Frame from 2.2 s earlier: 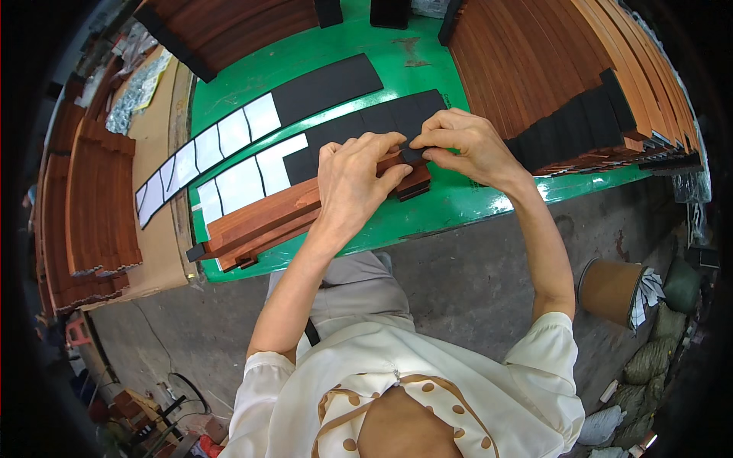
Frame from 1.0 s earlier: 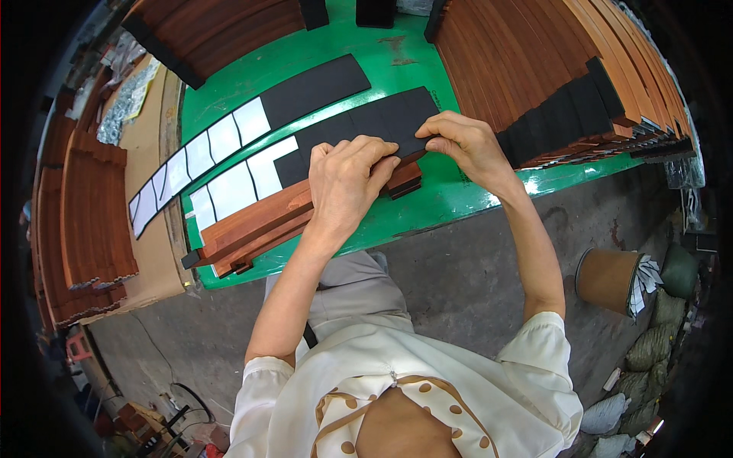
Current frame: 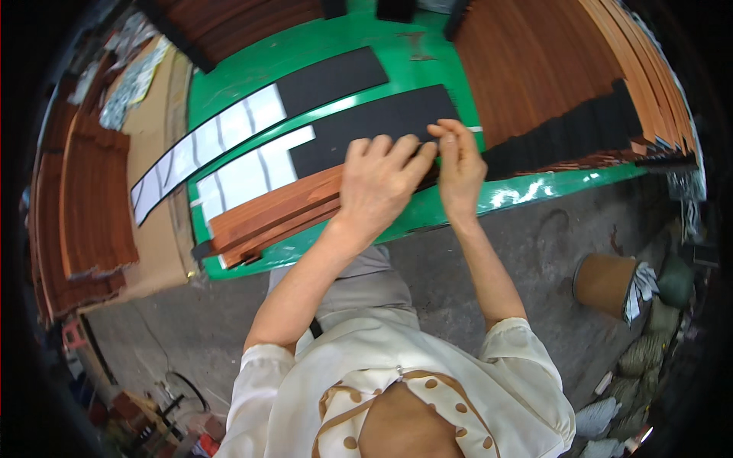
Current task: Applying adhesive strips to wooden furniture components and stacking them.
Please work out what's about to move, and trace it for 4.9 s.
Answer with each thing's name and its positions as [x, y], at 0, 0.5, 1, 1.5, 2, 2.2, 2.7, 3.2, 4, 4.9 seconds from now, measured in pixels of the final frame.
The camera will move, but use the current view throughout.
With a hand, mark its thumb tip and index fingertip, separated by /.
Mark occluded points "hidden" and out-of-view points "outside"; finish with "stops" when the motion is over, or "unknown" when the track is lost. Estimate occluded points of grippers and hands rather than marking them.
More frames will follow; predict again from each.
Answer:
reddish wooden panel: [312, 197] [339, 178] [323, 187] [344, 182] [272, 213] [250, 224] hidden hidden hidden hidden
reddish wooden panel: hidden [70, 188] [70, 188] [69, 197] [67, 167] [200, 159] [319, 185] [330, 193] stops
black adhesive strip: hidden hidden hidden hidden hidden hidden hidden hidden [296, 99] [357, 161]
left hand: [416, 167]/[430, 148] [206, 251]/[204, 237] [234, 255]/[216, 240] [76, 213]/[61, 210] [83, 205]/[67, 194] [163, 233]/[165, 194] [227, 238]/[236, 217] [233, 182]/[240, 166] [269, 180]/[282, 170] [335, 186]/[337, 165]
right hand: [445, 135]/[443, 123] [473, 131]/[465, 130] [470, 157]/[470, 141] [445, 129]/[437, 123] [331, 171]/[318, 169] [286, 200]/[247, 187] [334, 194]/[319, 177] [318, 128]/[298, 113] [321, 108]/[321, 101] [427, 158]/[423, 126]

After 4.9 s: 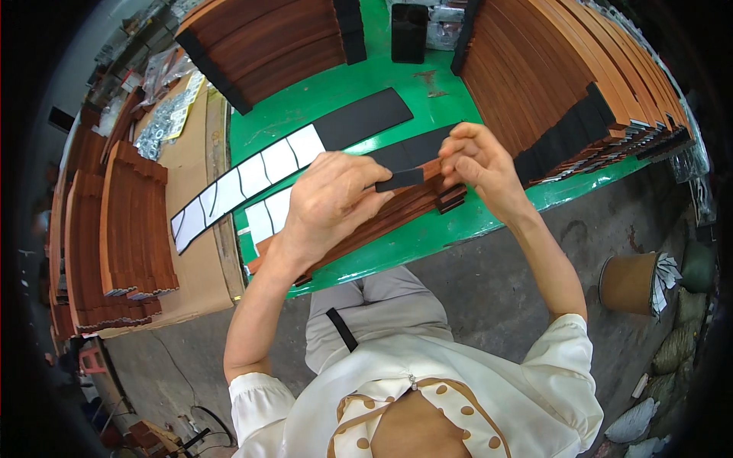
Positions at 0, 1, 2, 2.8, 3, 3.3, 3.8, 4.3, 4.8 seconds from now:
reddish wooden panel: [372, 208] [346, 220] [346, 220] [348, 220] [349, 219] [351, 218] [352, 220] [356, 215] [349, 220]
black adhesive strip: [400, 180] [454, 158] [448, 159] [448, 159] stops
left hand: [383, 201]/[387, 182] [440, 175]/[431, 161] [439, 176]/[430, 161] [438, 175]/[431, 160] [440, 175]/[430, 162] [443, 171]/[431, 161] [443, 171]/[436, 159] [448, 172]/[455, 159] [317, 222]/[312, 185]
right hand: [453, 172]/[445, 148] [464, 157]/[457, 144] unknown

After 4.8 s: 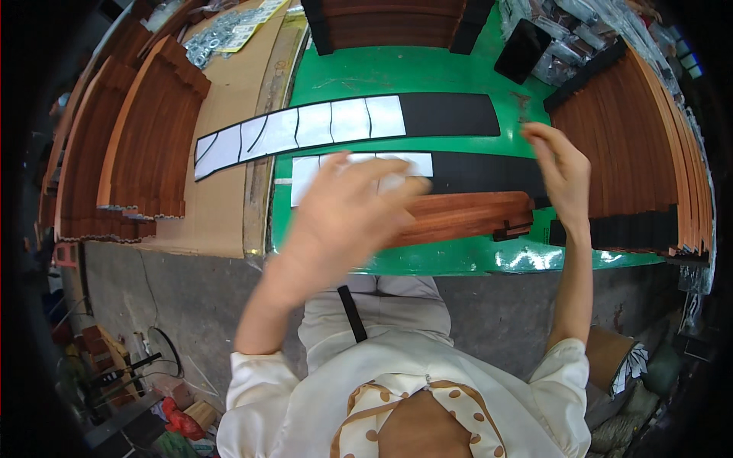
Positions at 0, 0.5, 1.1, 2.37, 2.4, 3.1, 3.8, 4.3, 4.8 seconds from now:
black adhesive strip: [421, 132] [405, 129] [408, 126] [337, 115] [325, 135] [339, 316] [320, 312] [290, 252] [291, 249]
left hand: [398, 218]/[414, 179] [342, 163]/[358, 143] [343, 163]/[360, 143] [338, 160]/[324, 129] [340, 172]/[324, 143] [339, 307]/[330, 305] [331, 307]/[324, 293] [315, 250]/[305, 230] [315, 250]/[306, 232]
right hand: [529, 142]/[521, 127] [422, 138]/[401, 133] [424, 141]/[407, 129] [390, 103]/[387, 116] [382, 119]/[378, 131] [381, 307]/[366, 298] [363, 309]/[342, 297] [343, 246]/[325, 228] [340, 247]/[322, 230]

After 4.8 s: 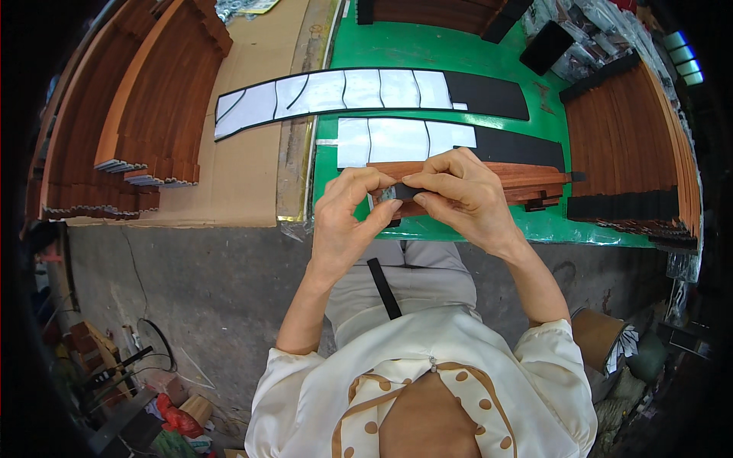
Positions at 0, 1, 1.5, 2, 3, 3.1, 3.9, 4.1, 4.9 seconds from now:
reddish wooden panel: [495, 179] [486, 178] [472, 184] [472, 181] [462, 189] [458, 194] [451, 172] stops
small stack of wooden panels: [515, 198] [515, 198] [515, 198] [515, 198] [492, 195] [487, 197] [474, 201] [466, 201] [460, 199]
black adhesive strip: [403, 191] [406, 190] [395, 190] [379, 216] hidden hidden hidden hidden hidden
left hand: [390, 205]/[385, 184] [391, 204]/[390, 183] [375, 208]/[382, 186] [361, 198]/[354, 181] [368, 163]/[362, 176] [368, 169]/[365, 180] [362, 247]/[322, 154] [364, 244]/[342, 156] [365, 235]/[336, 157]
right hand: [423, 201]/[411, 181] [431, 196]/[423, 169] [496, 182]/[500, 164] [583, 185]/[576, 178] [565, 173]/[538, 180] [562, 179]/[537, 184] [544, 241]/[554, 182] [528, 239]/[544, 178] [520, 237]/[545, 176]

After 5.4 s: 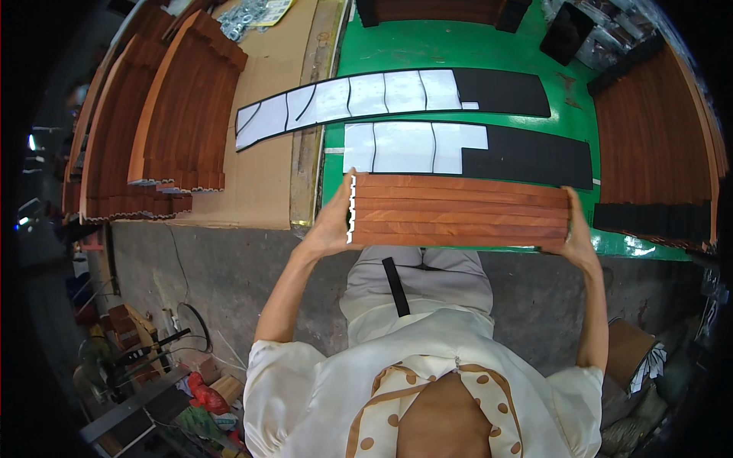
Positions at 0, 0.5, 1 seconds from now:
reddish wooden panel: [465, 182] [453, 157] [439, 26]
small stack of wooden panels: [463, 214] [456, 163] [438, 35]
left hand: [373, 245]/[349, 169] [334, 185]/[304, 114] [353, 27]/[338, 32]
right hand: [542, 251]/[570, 183] [573, 212]/[571, 148] [531, 29]/[521, 42]

